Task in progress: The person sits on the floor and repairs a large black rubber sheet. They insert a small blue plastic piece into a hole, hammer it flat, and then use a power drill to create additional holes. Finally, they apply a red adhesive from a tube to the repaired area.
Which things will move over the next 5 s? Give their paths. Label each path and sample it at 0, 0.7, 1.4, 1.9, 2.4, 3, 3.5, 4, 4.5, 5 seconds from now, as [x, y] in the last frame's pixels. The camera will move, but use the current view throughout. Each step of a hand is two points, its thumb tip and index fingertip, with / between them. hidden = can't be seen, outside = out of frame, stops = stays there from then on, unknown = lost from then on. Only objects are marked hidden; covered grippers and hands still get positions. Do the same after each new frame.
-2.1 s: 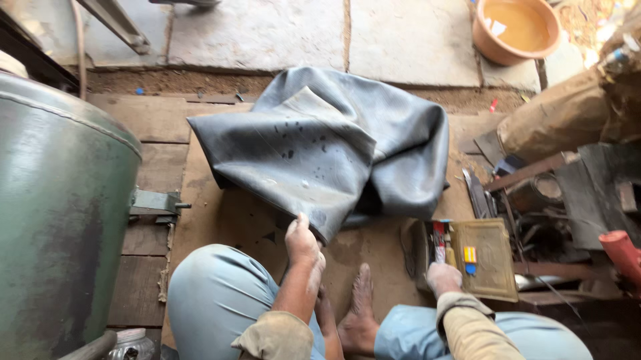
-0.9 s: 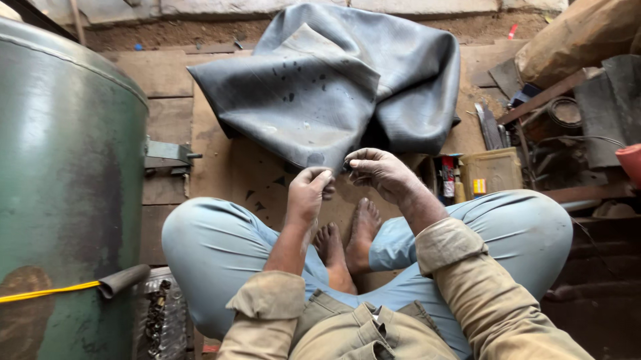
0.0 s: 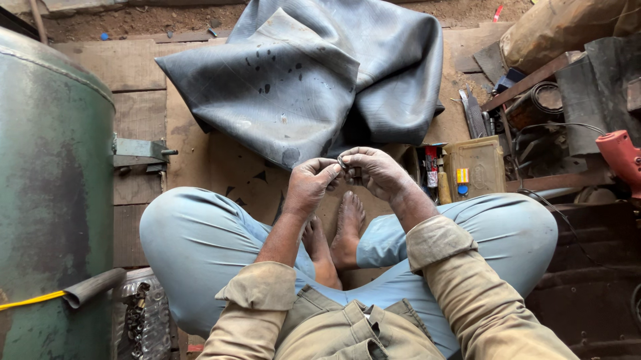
right hand: [348, 157]/[343, 157] [353, 153]/[350, 151] [346, 159]/[337, 155] [345, 160]/[337, 156] [341, 161]/[337, 162] [343, 160]/[342, 163] [444, 104]/[451, 89] [349, 166]/[343, 162] [354, 165]/[350, 153] [351, 166]/[345, 155]

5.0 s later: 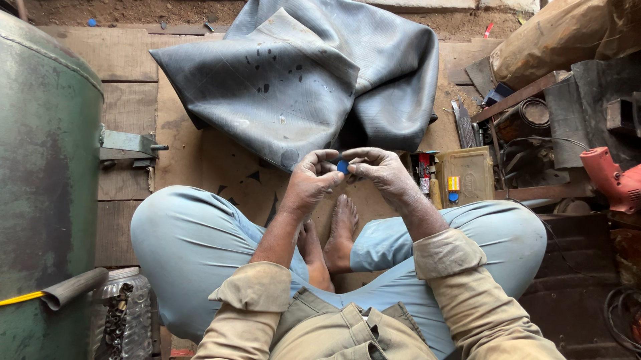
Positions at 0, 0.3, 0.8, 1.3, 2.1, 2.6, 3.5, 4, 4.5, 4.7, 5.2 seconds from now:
large black rubber sheet (inner tube): [311, 76] [311, 76] [311, 76] [311, 76] [311, 76] [311, 76] [311, 76] [311, 76] [308, 73] [305, 70] [305, 64]
small round black repair patch: [342, 167] [341, 169] [344, 169] [345, 169] [344, 171] [342, 170] [341, 169] [342, 152] [310, 130] [308, 135] [309, 138]
small blue plastic backing film: [342, 167] [341, 169] [345, 169] [346, 168] [344, 170] [342, 170] [342, 168] [344, 152] hidden hidden hidden
left hand: [341, 174]/[337, 155] [337, 170]/[330, 150] [339, 173]/[333, 150] [342, 172]/[334, 152] [339, 175]/[335, 152] [337, 176]/[334, 153] [333, 173]/[329, 151] [283, 151]/[273, 140] [272, 151]/[282, 155] [276, 148]/[286, 150] [266, 146]/[280, 145]
right hand: [351, 167]/[345, 155] [352, 162]/[344, 163] [351, 164]/[345, 159] [351, 166]/[343, 159] [349, 169]/[343, 157] [348, 168]/[348, 160] [347, 163]/[344, 165] [349, 148]/[345, 144] [316, 131]/[313, 130] [315, 136]/[313, 136] [317, 139]/[315, 138]

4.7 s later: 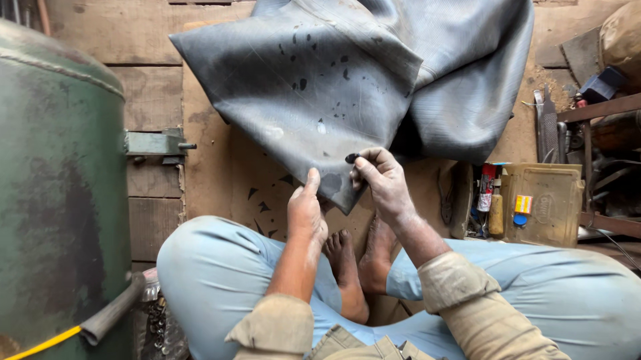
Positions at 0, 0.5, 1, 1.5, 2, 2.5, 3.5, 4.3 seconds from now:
large black rubber sheet (inner tube): [356, 85] [356, 82] [350, 86] [351, 89] [349, 91] [346, 92] stops
small round black repair patch: [352, 158] [352, 161] [345, 134] [342, 134] [341, 133] [340, 132] [349, 176] [333, 188]
right hand: [359, 161]/[357, 159] [361, 164]/[359, 161] [352, 140]/[352, 135] [346, 139]/[350, 135] [346, 138]/[350, 135] [346, 138]/[350, 135] [358, 175]/[358, 171] [340, 187]/[340, 182]

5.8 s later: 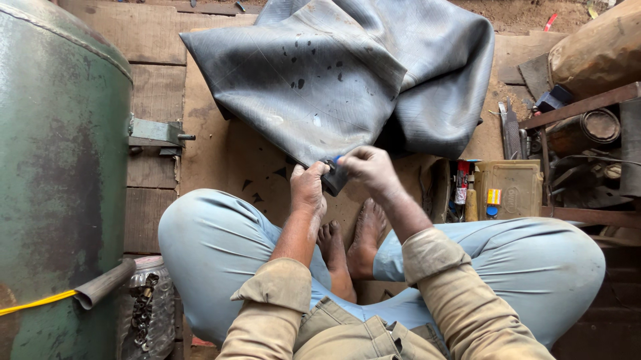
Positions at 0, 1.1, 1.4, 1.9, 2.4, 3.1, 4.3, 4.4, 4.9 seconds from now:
large black rubber sheet (inner tube): [346, 82] [360, 81] [364, 89] [386, 106] [369, 107] [378, 101] [392, 109] [393, 109] [396, 99]
small blue plastic backing film: [339, 159] hidden hidden hidden hidden hidden [444, 43] stops
long metal tire lever: [504, 131] [504, 131] hidden hidden hidden hidden hidden [545, 152] [548, 151]
open yellowish plastic toolbox: [494, 191] [494, 191] [494, 191] [494, 191] [494, 191] [512, 184] [497, 196] stops
left hand: [324, 166]/[319, 157] [241, 61]/[241, 57] [264, 112]/[265, 117] [332, 158]/[330, 176] [338, 163]/[334, 182] [330, 157]/[327, 176] [313, 167]/[314, 183] [311, 165]/[311, 177] [334, 133]/[334, 141]
right hand: [340, 160]/[341, 161] [422, 141]/[418, 142] [455, 83]/[456, 82] [514, 61]/[513, 58] [558, 145]/[568, 149] [539, 160]/[553, 165] [530, 158]/[533, 171] [541, 153]/[545, 166] [556, 146]/[540, 156]

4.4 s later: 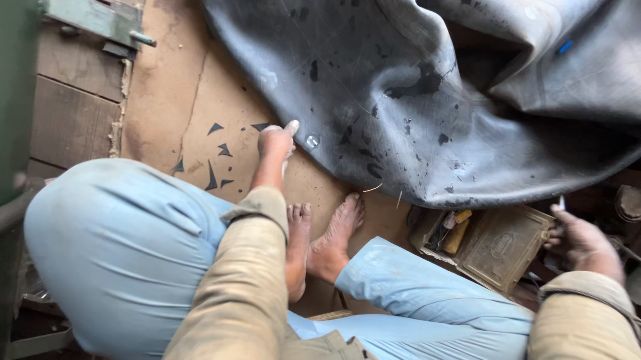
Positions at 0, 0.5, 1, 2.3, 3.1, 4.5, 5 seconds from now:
large black rubber sheet (inner tube): [426, 90] [437, 85] [430, 88] [432, 109] [439, 111] [433, 96] [433, 91]
long metal tire lever: [561, 205] [584, 246] [479, 145] [371, 139] [361, 141] [381, 181] [383, 166]
left hand: [297, 122]/[293, 136] [338, 97]/[335, 107] [325, 114]/[337, 113] [328, 185]/[323, 151] [335, 158]/[316, 122] [344, 161]/[305, 113] [344, 163]/[304, 111]
right hand: [556, 206]/[552, 220] [598, 246]/[573, 251] [451, 145]/[450, 172] [347, 165]/[350, 155] [345, 170]/[345, 171] [355, 151]/[350, 147] [354, 143]/[350, 142]

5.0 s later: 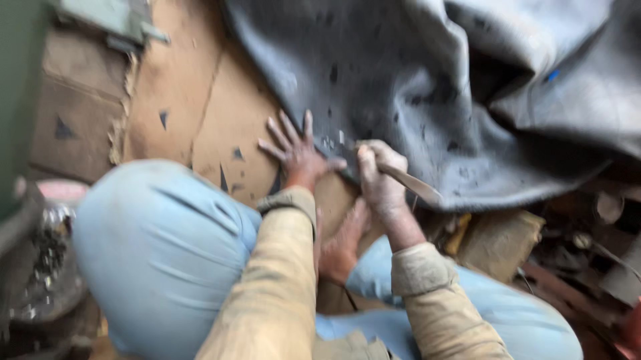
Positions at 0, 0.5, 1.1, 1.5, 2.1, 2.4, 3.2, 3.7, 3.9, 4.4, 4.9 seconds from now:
long metal tire lever: [391, 172] [373, 170] [374, 170] [378, 167] [377, 158] [379, 161] [383, 181] [387, 176] [377, 164] [397, 175] [380, 170]
right hand: [361, 148]/[356, 146] [356, 145]/[352, 142] [352, 145]/[345, 142] [351, 142]/[345, 138] [349, 133]/[345, 131] [351, 136]/[346, 133] [356, 145]/[351, 140] [356, 139]/[350, 132] [349, 138]/[345, 136] [362, 148]/[357, 147] [350, 144]/[345, 143]

